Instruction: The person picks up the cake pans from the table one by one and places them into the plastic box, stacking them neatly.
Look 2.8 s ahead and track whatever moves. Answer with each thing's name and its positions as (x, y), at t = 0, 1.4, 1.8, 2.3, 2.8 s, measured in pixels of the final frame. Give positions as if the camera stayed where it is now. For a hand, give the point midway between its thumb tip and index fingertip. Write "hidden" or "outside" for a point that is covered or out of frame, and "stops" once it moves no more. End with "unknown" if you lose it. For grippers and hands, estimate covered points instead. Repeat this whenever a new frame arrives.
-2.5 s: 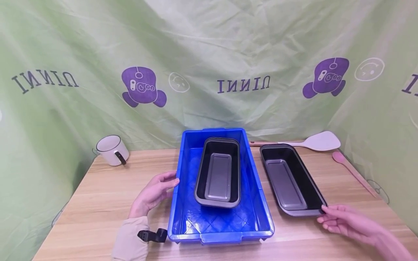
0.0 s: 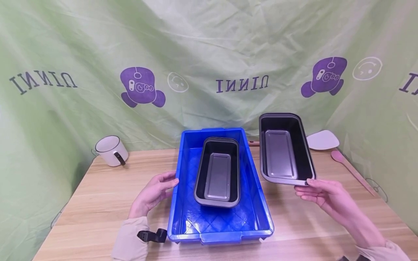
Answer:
dark metal loaf pan: (285, 149) (237, 146) (228, 156) (225, 163) hidden
right hand: (308, 184) (258, 177) (249, 181) (239, 189) unknown

